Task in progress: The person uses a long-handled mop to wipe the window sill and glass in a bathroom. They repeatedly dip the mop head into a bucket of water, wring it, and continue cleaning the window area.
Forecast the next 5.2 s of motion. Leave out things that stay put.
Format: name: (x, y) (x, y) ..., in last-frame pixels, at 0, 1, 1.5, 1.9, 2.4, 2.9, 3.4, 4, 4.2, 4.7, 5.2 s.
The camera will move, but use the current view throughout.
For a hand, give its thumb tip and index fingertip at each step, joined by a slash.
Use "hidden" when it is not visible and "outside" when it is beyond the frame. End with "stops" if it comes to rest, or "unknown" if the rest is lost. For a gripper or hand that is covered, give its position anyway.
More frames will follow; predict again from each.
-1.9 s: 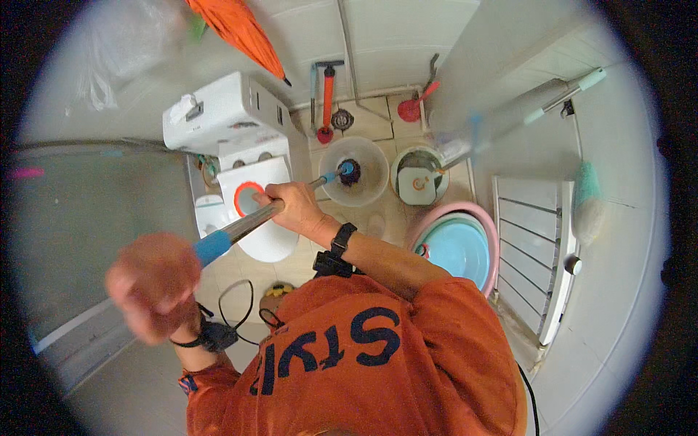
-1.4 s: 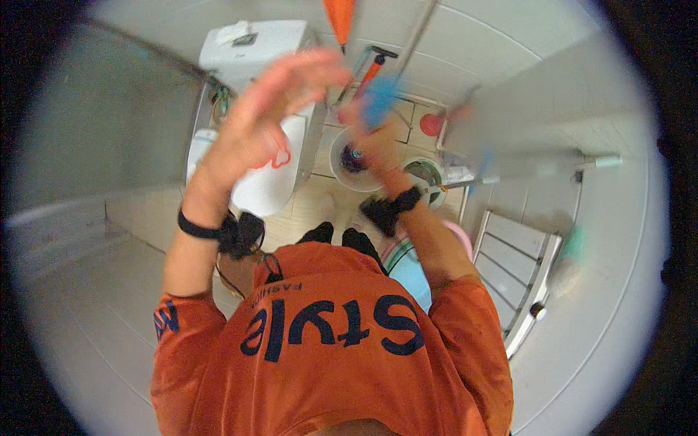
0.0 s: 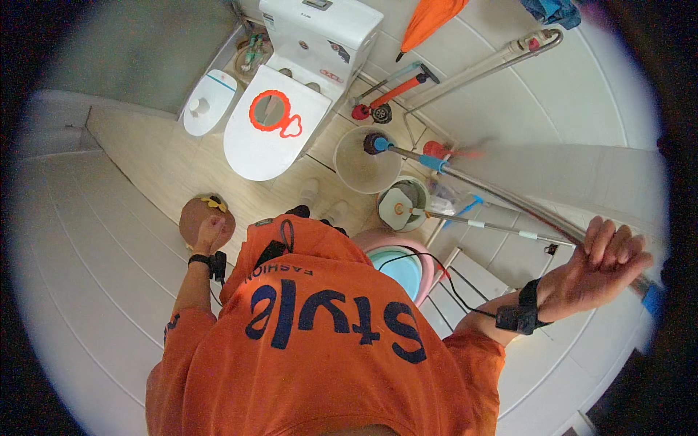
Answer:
mop with blue grip and dark head: (491, 190) (450, 163) (304, 113) (339, 122) (379, 124) (355, 120) (349, 130) (396, 165) (428, 175) (394, 150) (356, 135)
flexible metal hose: (480, 76) (480, 76) (480, 76) (480, 76) (485, 65) (472, 115) (505, 138) (502, 148) (484, 148) (467, 84) (467, 84)
left hand: (222, 221)/(221, 221) (219, 183)/(221, 185) (305, 62)/(317, 66) (301, 51)/(311, 69) (301, 55)/(315, 77) (271, 51)/(289, 70) (298, 80)/(305, 99) (228, 119)/(264, 134) (316, 123)/(320, 157) (353, 95)/(351, 121) (288, 70)/(299, 93)
right hand: (649, 255)/(619, 259) (501, 140)/(485, 155) (296, 129)/(303, 103) (482, 66)/(497, 69) (471, 49)/(482, 51) (422, 148)/(419, 150) (498, 133)/(484, 132) (499, 141)/(487, 139) (461, 140)/(452, 139) (499, 113)/(493, 112) (534, 42)/(523, 44)

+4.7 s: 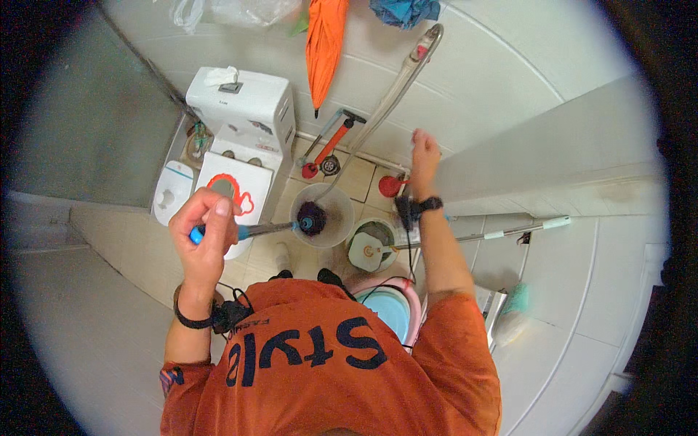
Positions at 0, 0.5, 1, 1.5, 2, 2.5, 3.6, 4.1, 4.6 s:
mop with blue grip and dark head: (267, 228) (244, 227) (242, 224) (237, 225) (262, 216) (248, 210) (263, 248) (291, 282) (286, 284)
left hand: (221, 198)/(229, 216) (177, 193)/(192, 205) (165, 189)/(182, 197) (154, 193)/(173, 199) (193, 166)/(208, 174) (194, 157)/(203, 172) (218, 201)/(222, 211) (290, 247)/(286, 254) (296, 254)/(290, 261)
right hand: (416, 134)/(412, 134) (426, 48)/(417, 55) (420, 56)/(437, 59) (394, 198)/(397, 202) (390, 283)/(387, 286) (374, 299)/(373, 301) (326, 349)/(322, 350) stops

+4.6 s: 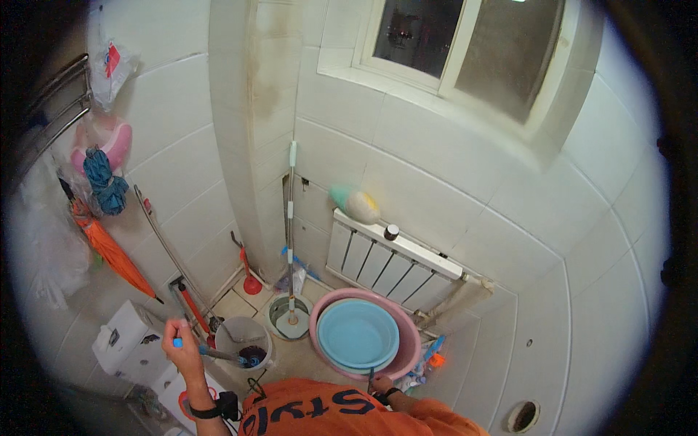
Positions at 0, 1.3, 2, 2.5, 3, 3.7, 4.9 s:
mop with blue grip and dark head: (220, 354) (250, 291) (289, 294) (305, 256) (324, 213) stops
white-framed sliding window pane: (505, 57) (505, 57) (505, 57) (505, 57) (500, 72) (476, 62) (414, 34)
left hand: (183, 321)/(188, 329) (258, 227)/(257, 227) (317, 206)/(312, 197) (415, 98)/(416, 88) (419, 99)/(418, 100) (417, 101)/(415, 102) (416, 102)/(413, 104)
right hand: (367, 378)/(369, 384) (407, 225)/(411, 212) (493, 168)/(506, 153) (526, 131)/(528, 130) (536, 126)/(541, 124) (514, 109)/(515, 111) (447, 86)/(448, 85)

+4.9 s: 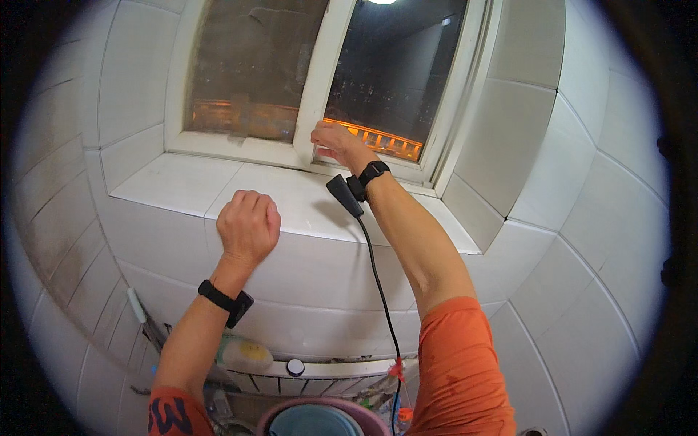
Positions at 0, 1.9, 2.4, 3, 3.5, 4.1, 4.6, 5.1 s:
white-framed sliding window pane: (253, 71) (242, 97) hidden hidden hidden hidden hidden hidden
right hand: (312, 145)/(312, 141) (436, 326)/(449, 299) (419, 396)/(421, 381) outside/(409, 431) outside (185, 389)/(188, 374) unknown

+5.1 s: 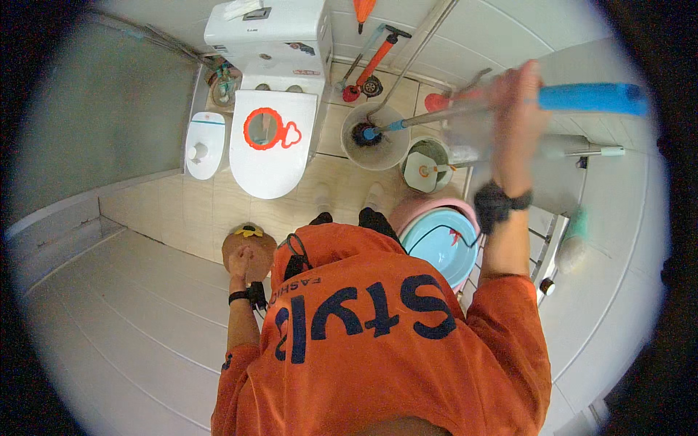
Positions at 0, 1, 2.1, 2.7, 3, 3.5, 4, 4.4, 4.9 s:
mop with blue grip and dark head: (453, 112) (329, 170) (258, 162) (294, 151) (261, 158) (294, 141) (336, 130) (342, 144) (348, 129)
left hand: (248, 249)/(248, 249) (252, 270)/(271, 233) (75, 152)/(118, 159) (180, 116)/(207, 149) (81, 219)/(153, 197) (188, 95)/(224, 131) (397, 133)/(369, 146) (443, 115)/(406, 145) (450, 152)/(419, 159)
right hand: (513, 71)/(498, 94) (331, 156)/(338, 157) (282, 148)/(291, 153) (309, 142)/(315, 143) (280, 140)/(289, 144) (313, 130)/(319, 133) (329, 110)/(333, 120) (351, 138)/(354, 136) (351, 109)/(354, 118)

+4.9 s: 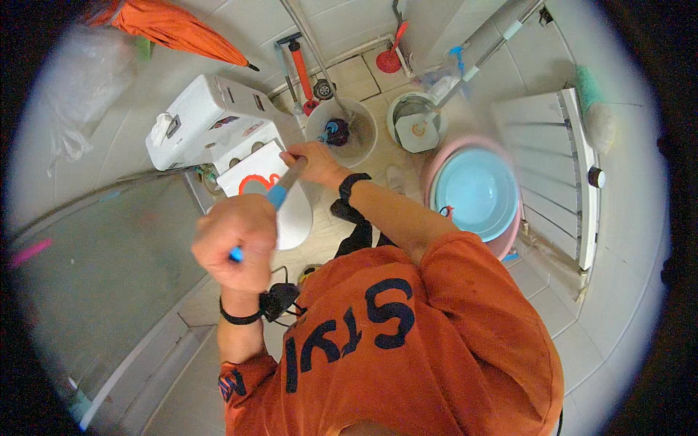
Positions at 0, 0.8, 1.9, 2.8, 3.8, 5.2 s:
mop with blue grip and dark head: (291, 174) (283, 180) (277, 204) (270, 224) (270, 191) (211, 227)
left hand: (264, 227)/(261, 242) (233, 241)/(244, 251) (148, 275)/(184, 272) (171, 356)/(190, 337) (205, 242)/(210, 262) (167, 228)/(187, 242)
right hand: (280, 158)/(292, 160) (275, 163)/(284, 164) (278, 187)/(286, 182) (270, 200)/(278, 196) (267, 172)/(280, 176) (323, 113)/(325, 101)

